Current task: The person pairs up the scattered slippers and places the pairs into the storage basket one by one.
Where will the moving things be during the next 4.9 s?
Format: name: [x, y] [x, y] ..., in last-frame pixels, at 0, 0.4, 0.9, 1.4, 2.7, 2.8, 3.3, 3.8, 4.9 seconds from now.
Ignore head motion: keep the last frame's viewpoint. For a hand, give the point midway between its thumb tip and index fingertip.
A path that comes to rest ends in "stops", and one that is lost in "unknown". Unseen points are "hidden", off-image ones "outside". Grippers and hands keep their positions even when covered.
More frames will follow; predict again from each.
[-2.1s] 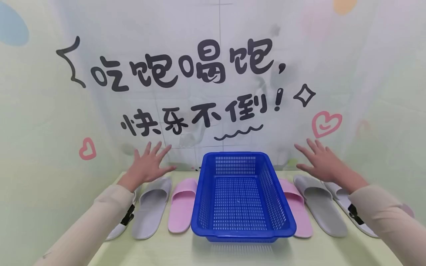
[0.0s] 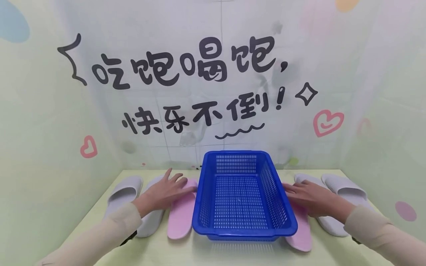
pink slipper: [182, 208] [178, 201] [177, 188] [189, 175] [214, 175] stops
pink slipper: [299, 218] [302, 213] [307, 190] [290, 174] [273, 175] stops
left hand: [178, 193] [172, 185] [171, 177] [177, 173] [197, 173] stops
right hand: [284, 198] [292, 197] [301, 182] [292, 171] [277, 174] [276, 175] [274, 176] stops

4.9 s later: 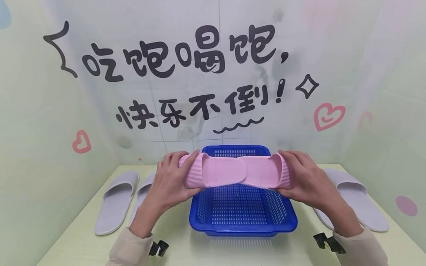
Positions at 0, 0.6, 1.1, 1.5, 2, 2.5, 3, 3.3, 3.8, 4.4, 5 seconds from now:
pink slipper: [212, 171] [215, 173] [216, 174] [217, 174] [218, 176] [220, 177] [222, 177] [223, 177] [224, 177] [226, 178] [228, 178]
left hand: [195, 171] [198, 173] [200, 174] [201, 174] [202, 176] [204, 177] [206, 177] [206, 177] [208, 178] [210, 178] [211, 179]
right hand: [271, 172] [269, 174] [268, 175] [268, 175] [266, 175] [265, 176] [264, 176] [264, 176] [262, 177] stops

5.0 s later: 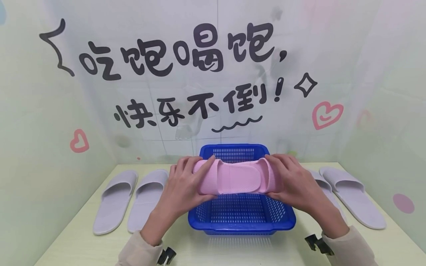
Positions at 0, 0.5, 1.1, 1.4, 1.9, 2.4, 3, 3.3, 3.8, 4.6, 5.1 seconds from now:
pink slipper: [226, 177] [227, 178] [227, 179] [228, 179] [229, 179] [230, 180] [231, 181] stops
left hand: [210, 178] [210, 178] [209, 179] [210, 178] [212, 179] [213, 179] [215, 181] [215, 182] [216, 182] stops
right hand: [259, 176] [258, 176] [257, 177] [257, 176] [255, 177] [254, 178] [252, 180] [251, 180] [250, 182] stops

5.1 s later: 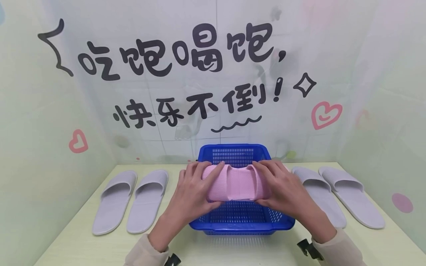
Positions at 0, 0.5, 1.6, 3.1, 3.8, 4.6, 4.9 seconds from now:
right hand: [248, 183] [246, 189] [248, 187] [246, 190] stops

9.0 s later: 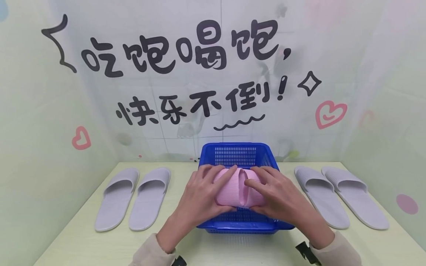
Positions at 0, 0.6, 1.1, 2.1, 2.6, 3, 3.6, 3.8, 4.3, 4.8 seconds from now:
pink slipper: [237, 188] [238, 187] [236, 183] [239, 161] [232, 166] [228, 171] [222, 182] stops
pink slipper: [252, 191] [252, 192] [252, 192] [250, 181] [240, 183] [233, 188] [225, 196] stops
left hand: [230, 189] [229, 188] [223, 182] [200, 174] stops
right hand: [241, 197] [242, 198] [244, 190] [237, 167] [227, 171] [220, 175] [215, 184] [219, 185] [216, 183] [246, 159]

